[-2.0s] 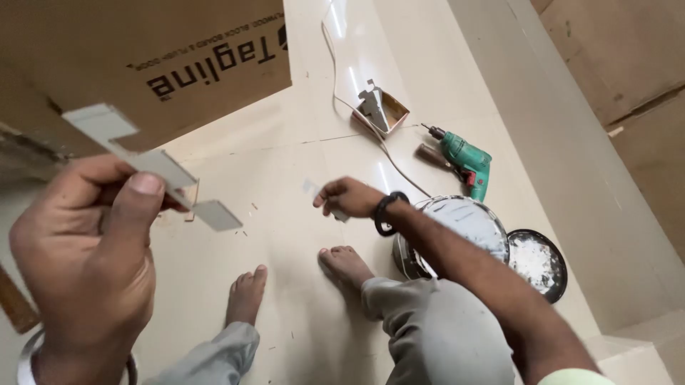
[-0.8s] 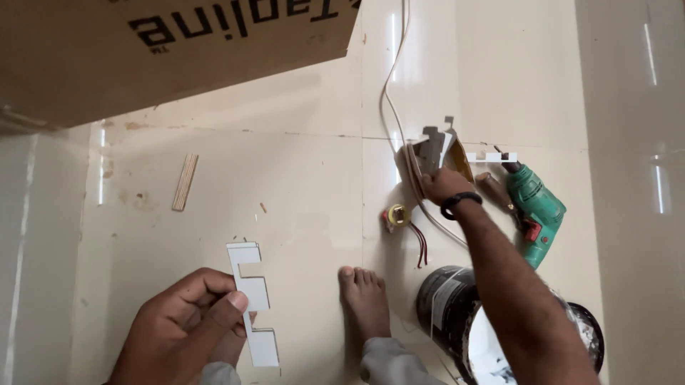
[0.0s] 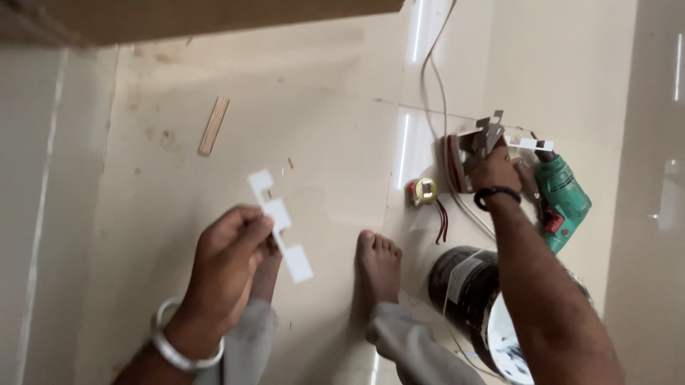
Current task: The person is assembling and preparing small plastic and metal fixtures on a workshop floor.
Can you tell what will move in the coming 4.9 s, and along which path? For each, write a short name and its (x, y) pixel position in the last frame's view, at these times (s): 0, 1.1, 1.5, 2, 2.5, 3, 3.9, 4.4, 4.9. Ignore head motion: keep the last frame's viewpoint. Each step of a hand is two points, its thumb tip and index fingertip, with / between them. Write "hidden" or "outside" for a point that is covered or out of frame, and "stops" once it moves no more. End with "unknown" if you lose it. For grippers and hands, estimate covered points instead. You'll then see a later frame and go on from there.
stack of white notched strips: (278, 222) (259, 216) (260, 218) (266, 218) (270, 216) (276, 219) (268, 221) (269, 224) (300, 251)
white notched strip with grey back: (490, 139) (268, 216) (281, 216) (275, 211) (276, 211) (279, 216) hidden hidden hidden
left hand: (266, 220)/(275, 222) (252, 216)/(259, 219) (252, 217)/(258, 218) (262, 217)/(267, 220) (265, 217)/(272, 221) (271, 223)/(279, 226) (254, 216)/(263, 219) (255, 219)/(266, 223) (283, 244)/(287, 244)
right hand: (483, 163)/(496, 159) (294, 252)/(281, 224) (302, 249)/(295, 230) (287, 248)/(292, 219) (289, 253)/(293, 218) (290, 253)/(286, 215) (291, 257)/(302, 230) (290, 261)/(302, 237) (311, 261)/(313, 270)

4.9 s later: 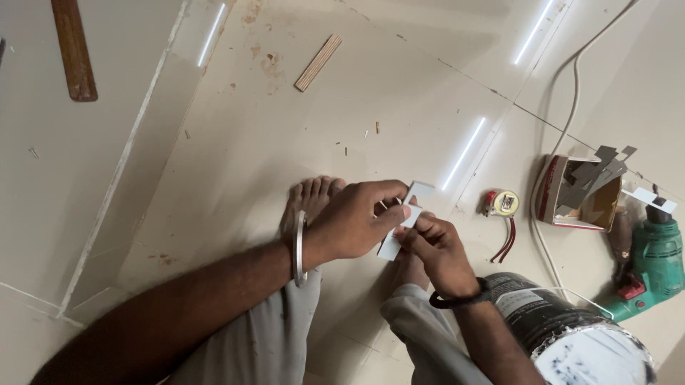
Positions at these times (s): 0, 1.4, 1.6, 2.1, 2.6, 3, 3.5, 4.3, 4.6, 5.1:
stack of white notched strips: (406, 219) (399, 242) (402, 240) (401, 244) (404, 244) (407, 249) (406, 251) (402, 229) (405, 227) (408, 227)
left hand: (406, 209)/(404, 209) (403, 229)/(396, 230) (406, 226)/(406, 226) (406, 225)/(409, 230) (408, 226)/(410, 232) (412, 230)/(415, 235) (410, 233)/(409, 239) (404, 218)/(400, 215) stops
right hand: (403, 232)/(401, 241) (392, 257)/(387, 251) (392, 251)/(383, 242) (391, 259)/(381, 257) (394, 261)/(387, 265) (399, 264)/(387, 256) (397, 268)/(386, 250) (394, 243)/(385, 243) (395, 239)/(388, 236) (396, 237)/(388, 243)

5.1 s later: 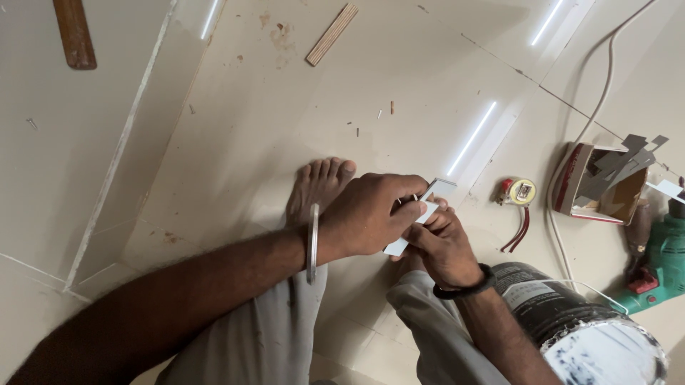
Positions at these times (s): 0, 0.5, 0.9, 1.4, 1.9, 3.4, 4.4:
right hand: (407, 225)/(398, 232) (405, 224)/(412, 204) (407, 223)/(400, 234) (407, 223)/(405, 233) (404, 229)/(403, 232) (413, 220)/(400, 212) (414, 221)/(400, 217)

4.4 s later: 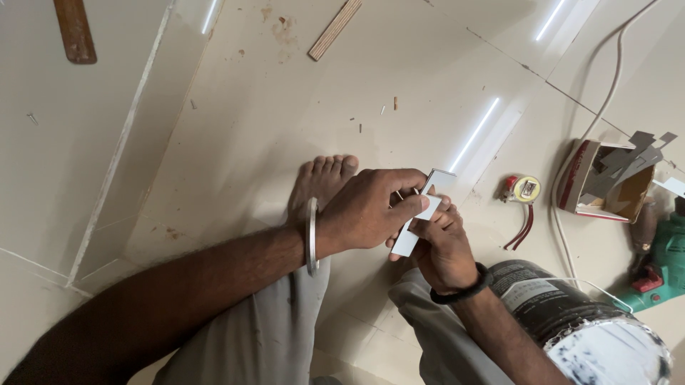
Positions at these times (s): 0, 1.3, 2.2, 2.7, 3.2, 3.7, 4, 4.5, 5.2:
stack of white notched strips: (425, 211) (423, 210) (425, 210) (401, 176) (391, 173) (390, 180) stops
left hand: (426, 199)/(418, 207) (426, 198)/(420, 207) (427, 201)/(426, 208) (398, 164)/(397, 171) (373, 150)/(377, 154) (385, 160)/(386, 168) (386, 162)/(382, 166) (389, 164)/(382, 137) (389, 163)/(390, 144)
right hand: (415, 219)/(401, 214) (416, 221)/(399, 216) (415, 221)/(405, 214) (397, 223)/(407, 203) (405, 213)/(418, 194) (403, 221)/(388, 216) (401, 222)/(384, 222) stops

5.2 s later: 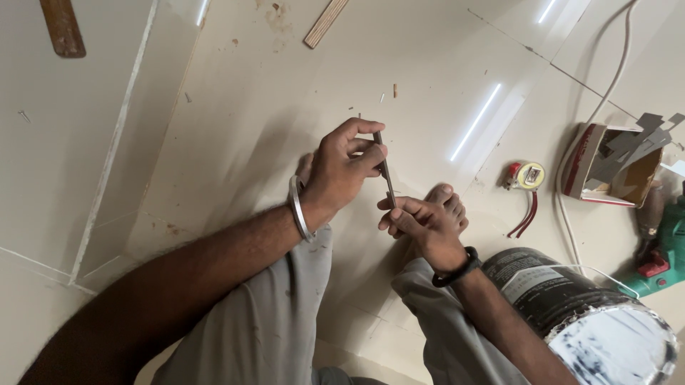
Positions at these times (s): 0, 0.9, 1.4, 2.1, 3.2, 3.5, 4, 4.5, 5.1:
stack of white notched strips: (384, 170) (378, 168) (386, 167) (391, 164) (385, 158) (390, 157) (390, 160) (393, 163) (392, 167)
left hand: (382, 150)/(383, 130) (377, 147)/(374, 127) (394, 159)/(392, 158) (396, 159)/(392, 160) (393, 178)/(389, 187) (394, 187)/(388, 194) (393, 178)/(382, 190) (396, 181)/(384, 187) (403, 185)/(387, 185)
right hand: (395, 211)/(380, 209) (400, 210)/(386, 203) (401, 208)/(386, 200) (409, 204)/(391, 199) (406, 203)/(417, 182) (403, 203)/(414, 187) (397, 207)/(414, 188) (387, 213)/(410, 190) (409, 207)/(420, 189)

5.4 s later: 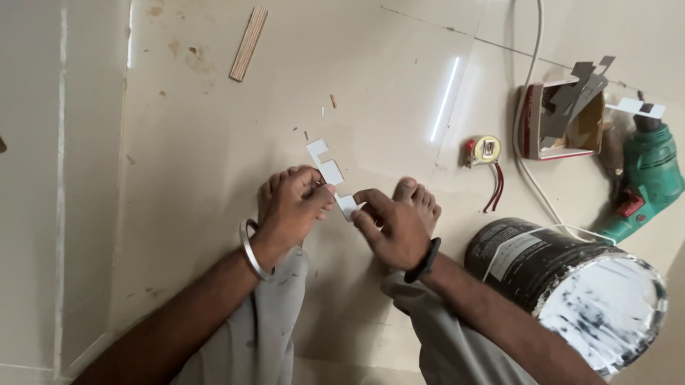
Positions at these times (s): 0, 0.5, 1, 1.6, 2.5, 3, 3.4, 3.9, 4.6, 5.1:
white notched strip with grey back: hidden (345, 183) (375, 161) (356, 188) (327, 185) (329, 186) (332, 190) (338, 192) stops
left hand: (332, 188)/(329, 192) (341, 190)/(333, 196) (340, 191)/(322, 157) (355, 200)/(355, 198) (326, 194)/(332, 193) (328, 195)/(332, 195) (332, 199)/(336, 197) (333, 199)/(336, 198) (338, 208)/(335, 193) (334, 206)/(330, 191)
right hand: (353, 211)/(361, 196) (352, 216)/(365, 217) (385, 192)/(388, 200) (379, 231)/(382, 216) (540, 283)/(540, 280) (558, 284)/(548, 281) (576, 309)/(563, 300) (574, 315)/(561, 294) (368, 210)/(355, 167) (367, 214)/(355, 174)

